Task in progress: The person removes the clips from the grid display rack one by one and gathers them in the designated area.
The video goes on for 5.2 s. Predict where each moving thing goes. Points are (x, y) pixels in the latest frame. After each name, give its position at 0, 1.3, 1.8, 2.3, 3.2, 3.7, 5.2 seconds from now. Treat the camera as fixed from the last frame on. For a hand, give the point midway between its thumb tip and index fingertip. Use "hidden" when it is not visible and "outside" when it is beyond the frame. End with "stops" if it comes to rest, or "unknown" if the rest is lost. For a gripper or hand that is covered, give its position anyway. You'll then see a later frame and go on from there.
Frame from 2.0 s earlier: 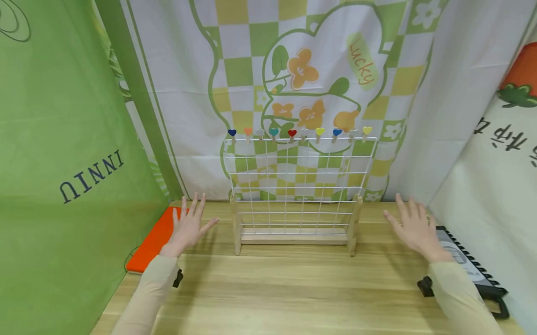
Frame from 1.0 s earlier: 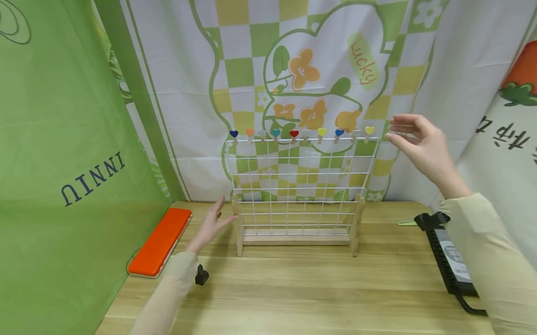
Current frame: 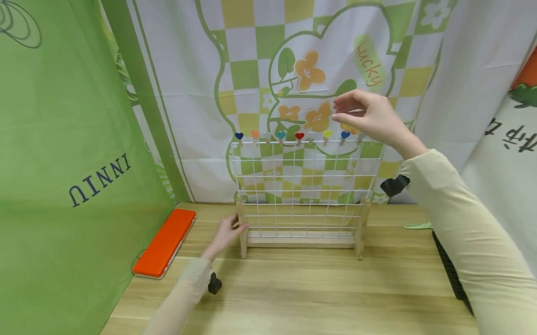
dark blue heart clip: (239, 138) (239, 138) (239, 138) (239, 139) (242, 133) (268, 159) (267, 264)
right hand: (336, 112) (256, 132) (245, 139) (242, 138) (247, 131) (272, 158) (270, 257)

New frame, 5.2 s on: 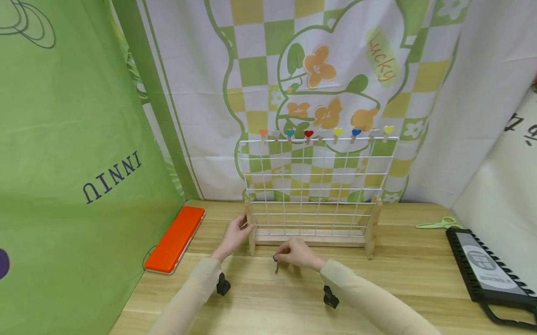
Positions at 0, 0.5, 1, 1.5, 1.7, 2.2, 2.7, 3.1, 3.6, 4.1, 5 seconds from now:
orange heart clip: (263, 135) (263, 135) (263, 135) (263, 135) (263, 135) (263, 135) (263, 135) (263, 135) (263, 136) (263, 129) (282, 189)
right hand: (279, 256) (278, 259) (280, 255) (282, 221) (284, 196) (275, 138) (267, 130) (265, 134) (265, 133) (266, 125) (285, 185)

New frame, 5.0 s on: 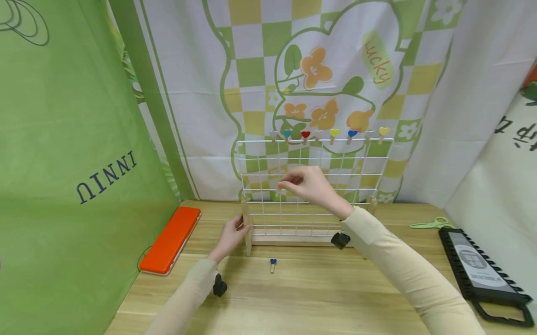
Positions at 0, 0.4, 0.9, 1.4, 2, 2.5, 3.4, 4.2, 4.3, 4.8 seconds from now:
orange heart clip: (279, 189) (281, 224) (284, 253) (281, 263) stops
right hand: (282, 185) (284, 221) (287, 249) (284, 256) (285, 257) (286, 239) (282, 129) (275, 133) (276, 132) (276, 129)

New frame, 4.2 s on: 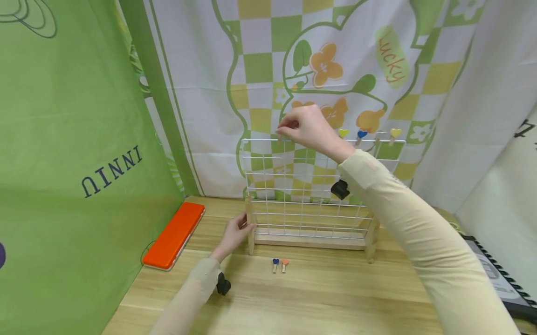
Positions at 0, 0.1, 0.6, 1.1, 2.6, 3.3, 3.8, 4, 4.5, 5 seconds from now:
white heart clip: (280, 135) (280, 135) (280, 132) (289, 132) (295, 265) stops
right hand: (282, 132) (282, 131) (283, 128) (295, 129) (298, 258) (297, 259) (301, 248) (302, 225) (306, 147) (298, 131)

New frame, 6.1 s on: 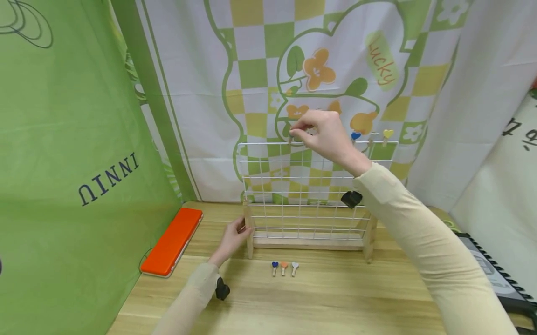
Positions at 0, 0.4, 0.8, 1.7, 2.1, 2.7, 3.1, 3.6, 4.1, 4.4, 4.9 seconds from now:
teal heart clip: (291, 137) (300, 156) (302, 216) (303, 267) stops
right hand: (295, 134) (304, 154) (306, 212) (305, 261) (305, 261) (306, 257) (310, 217) (320, 145) (310, 137) stops

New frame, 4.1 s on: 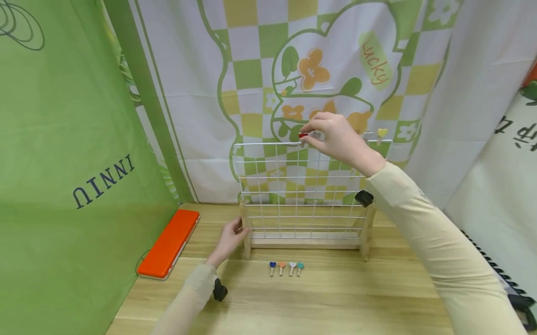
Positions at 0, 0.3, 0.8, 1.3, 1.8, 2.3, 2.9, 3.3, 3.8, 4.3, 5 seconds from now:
red heart clip: (303, 138) (303, 139) (303, 139) (311, 142) (315, 196) (306, 244) (308, 269) stops
right hand: (305, 137) (305, 138) (307, 134) (316, 139) (318, 193) (310, 239) (309, 263) (307, 262) (310, 259) (315, 223) (329, 160)

